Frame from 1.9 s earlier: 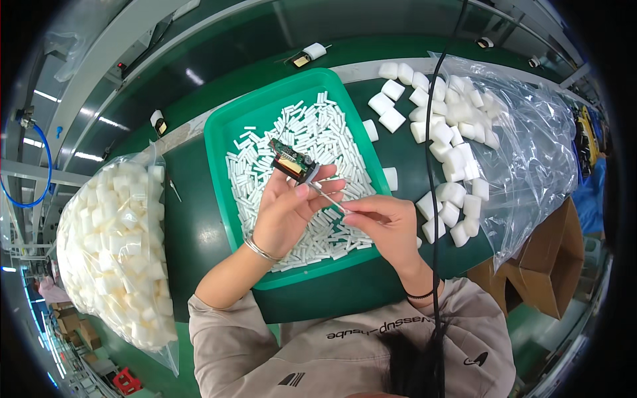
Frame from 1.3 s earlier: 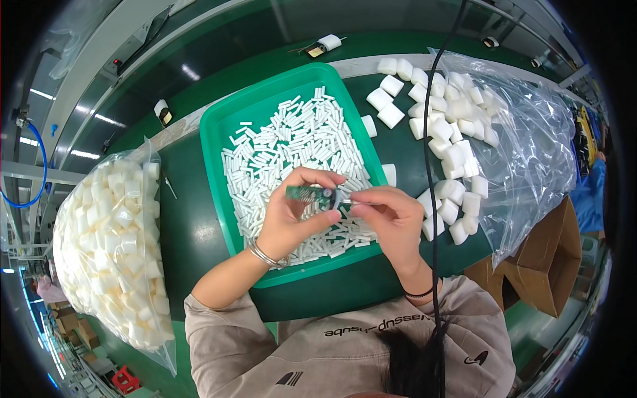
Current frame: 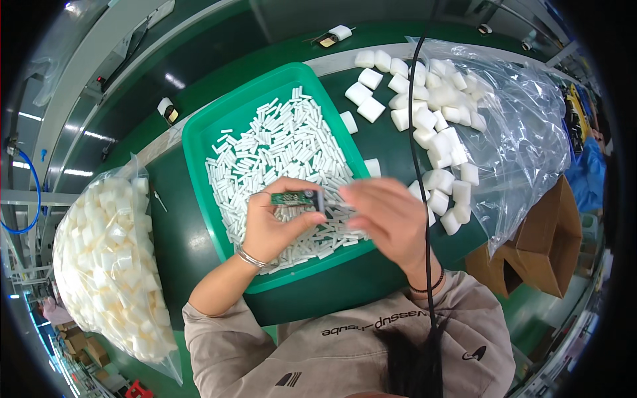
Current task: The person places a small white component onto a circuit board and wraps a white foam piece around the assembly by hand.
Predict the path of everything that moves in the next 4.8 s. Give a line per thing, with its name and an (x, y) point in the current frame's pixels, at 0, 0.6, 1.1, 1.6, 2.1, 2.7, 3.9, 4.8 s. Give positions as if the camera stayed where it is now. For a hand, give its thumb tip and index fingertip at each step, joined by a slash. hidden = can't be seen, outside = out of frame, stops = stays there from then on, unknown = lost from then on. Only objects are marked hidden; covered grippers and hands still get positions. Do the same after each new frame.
circuit board assembly with battery: (299, 200) (277, 186) (286, 206) (286, 210) (304, 211) (277, 193) (125, 151) (125, 151)
circuit board assembly with battery: hidden hidden hidden hidden hidden hidden (155, 108) (301, 179)
white foam piece: (372, 168) (385, 156) (344, 195) (339, 204) (329, 214) (314, 190) (127, 140) (127, 140)
small white tube: (333, 204) (319, 182) (329, 201) (328, 205) hidden hidden hidden hidden
left hand: (323, 219)/(315, 192) (313, 199)/(301, 172) (318, 219)/(308, 190) (320, 225)/(313, 195) (317, 230)/(308, 205) (298, 199)/(293, 177) (165, 105)/(156, 106) (309, 191)/(308, 161)
right hand: (358, 208)/(356, 187) (392, 166)/(390, 145) (338, 210)/(336, 179) (341, 213)/(344, 190) (325, 236)/(344, 221) (338, 214)/(358, 174) (335, 235)/(337, 222) (369, 191)/(370, 177)

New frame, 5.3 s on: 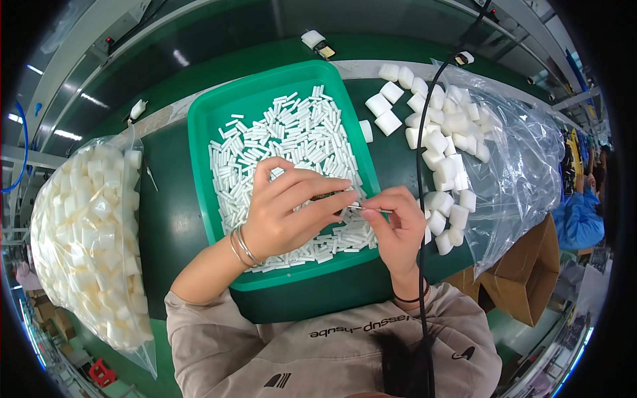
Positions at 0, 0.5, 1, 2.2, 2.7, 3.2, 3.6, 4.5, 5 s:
circuit board assembly with battery: (326, 199) (327, 206) (297, 177) (321, 203) (316, 197) (315, 204) (320, 208) (343, 224) (133, 107)
white foam piece: hidden hidden (454, 162) (359, 188) (368, 193) (355, 208) (358, 211) (369, 219) (135, 95)
small white tube: (355, 206) (350, 211) (319, 169) (340, 197) (341, 192) hidden hidden hidden hidden
left hand: (330, 215)/(346, 196) (335, 224)/(344, 190) (319, 191)/(304, 159) (334, 221)/(327, 190) (333, 217)/(332, 180) (334, 226)/(326, 191) (341, 228)/(335, 198) (343, 232)/(349, 211) (144, 96)/(133, 102)
right hand: (361, 212)/(367, 203) (359, 220)/(365, 204) (434, 178)/(444, 164) (366, 203)/(369, 180) (370, 203)/(391, 161) (355, 225)/(378, 196) (356, 230)/(386, 211) (353, 232)/(364, 204) (395, 265)/(397, 250)

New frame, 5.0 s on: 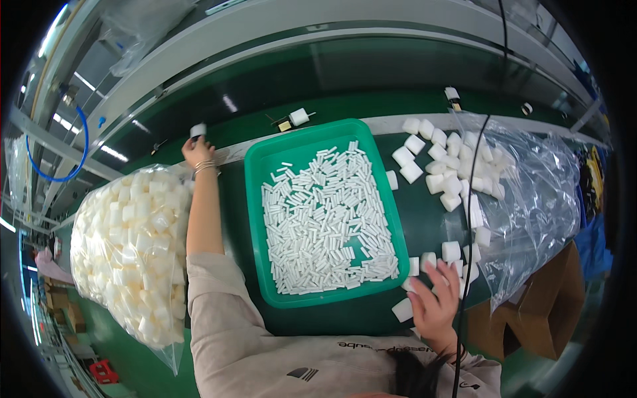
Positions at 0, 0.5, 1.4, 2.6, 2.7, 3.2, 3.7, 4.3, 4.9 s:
circuit board assembly with battery: (196, 139) (353, 102) stops
white foam piece: (198, 129) (341, 88) stops
green tray of white tubes: (324, 213) (330, 205) (325, 218) (381, 198) stops
clear plastic bag: (524, 194) (524, 194) (524, 194) (543, 188) (544, 186) (565, 180) (559, 171) (570, 173) (575, 180)
pile of white foam pieces: (460, 164) (460, 164) (460, 164) (477, 183) (478, 180) (474, 212) (465, 204) (454, 197) (454, 197)
left hand: (207, 132)/(195, 135) (264, 163)/(252, 144) (257, 184)/(258, 149) (511, 160)/(506, 161) (520, 159)/(516, 157) (498, 196)/(506, 193) (501, 152)/(505, 142) (499, 156)/(501, 151) (499, 165)/(499, 152)
right hand: (416, 294)/(417, 280) (422, 252)/(415, 229) (431, 257)/(460, 234) (528, 187)/(535, 193) (533, 186)/(540, 189) (547, 164)/(547, 160) (559, 171)/(563, 166) (579, 173)/(580, 169) (586, 161)/(593, 164)

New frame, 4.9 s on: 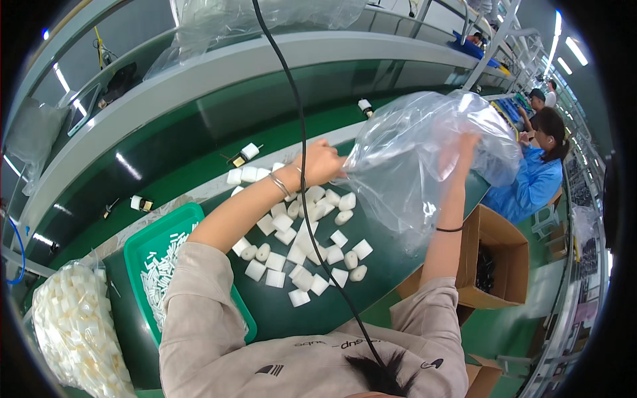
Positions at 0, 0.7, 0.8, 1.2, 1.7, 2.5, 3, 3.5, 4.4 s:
circuit board assembly with battery: (108, 210) (108, 210) (108, 210) (108, 210) (108, 210) (108, 210) (137, 189) (117, 241) (134, 282)
clear plastic bag: (428, 159) (381, 12) (352, 11) (329, 6) (317, 14) (295, 21) (295, 21) (295, 21) hidden
left hand: (340, 178)/(338, 164) (234, 160)/(236, 155) (222, 161)/(224, 157) (217, 172)/(218, 168) (205, 188)/(206, 183) (134, 220)/(133, 216) (152, 181)/(146, 171) (147, 230)/(134, 216) (169, 282)/(154, 269)
right hand: (451, 127)/(469, 123) (367, 2)/outside (338, 8)/(340, 5) (372, 18)/(379, 11) (380, 1)/outside (395, 170)/(404, 159) (248, 364)/(242, 339) (210, 264)/(207, 257) (194, 271)/(189, 265)

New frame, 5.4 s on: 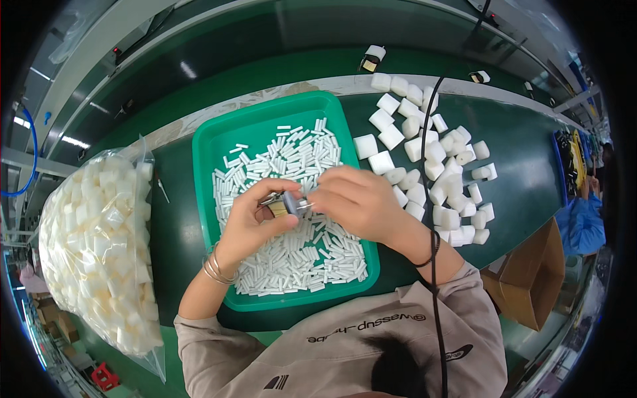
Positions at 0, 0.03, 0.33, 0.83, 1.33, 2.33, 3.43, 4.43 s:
circuit board assembly with battery: (283, 205) (283, 202) (274, 191) (276, 199) (257, 191) (264, 201) (232, 61) (232, 61)
circuit board assembly with battery: (126, 105) (126, 105) (126, 105) (126, 105) (126, 105) (126, 105) (171, 78) (235, 143)
white foam piece: (394, 176) (394, 176) (392, 179) (333, 174) (299, 184) (297, 195) (247, 51) (247, 51)
small white tube: (305, 204) (304, 202) (295, 190) (298, 191) (288, 179) hidden hidden hidden
left hand: (300, 222)/(298, 185) (297, 220)/(295, 186) (290, 207)/(287, 178) (294, 214)/(285, 185) (282, 200)/(262, 176) (291, 214)/(276, 181) (175, 85)/(166, 76) (245, 156)/(260, 141)
right hand: (327, 210)/(328, 193) (330, 205)/(333, 185) (398, 175)/(398, 163) (340, 186)/(338, 164) (307, 195)/(304, 172) (306, 212)/(320, 187) (292, 235)/(292, 227) (304, 213)/(299, 199)

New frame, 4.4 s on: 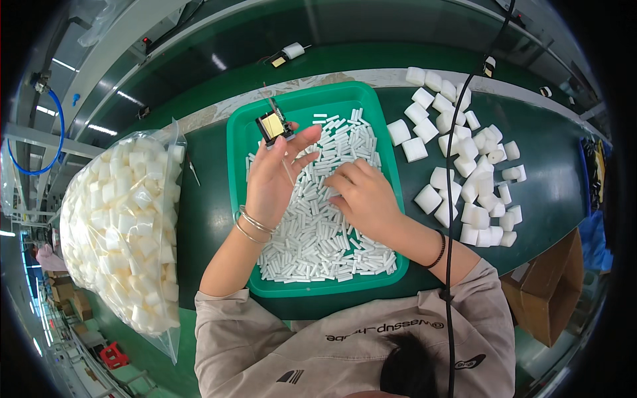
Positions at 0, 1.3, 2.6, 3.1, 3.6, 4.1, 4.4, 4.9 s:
circuit board assembly with battery: (273, 124) (282, 147) (311, 172) (299, 163) (284, 163) (305, 174) (308, 177) (272, 92)
white foam piece: (414, 149) (414, 149) (414, 149) (412, 148) (370, 146) (352, 176) (347, 179) (292, 92)
small white tube: hidden (327, 191) (342, 179) (331, 163) (324, 154) hidden hidden hidden
left hand: (280, 140)/(296, 126) (297, 164)/(309, 145) (340, 198)/(325, 159) (330, 181)/(309, 139) (319, 177)/(307, 151) (333, 192)/(311, 167) (334, 199)/(317, 177) (277, 105)/(269, 92)
right hand: (336, 203)/(332, 188) (334, 196)/(334, 188) (357, 188)/(357, 175) (416, 151)/(428, 138) (368, 158)/(371, 137) (353, 187)/(358, 161) (352, 195)/(368, 171) (346, 185)/(357, 154)

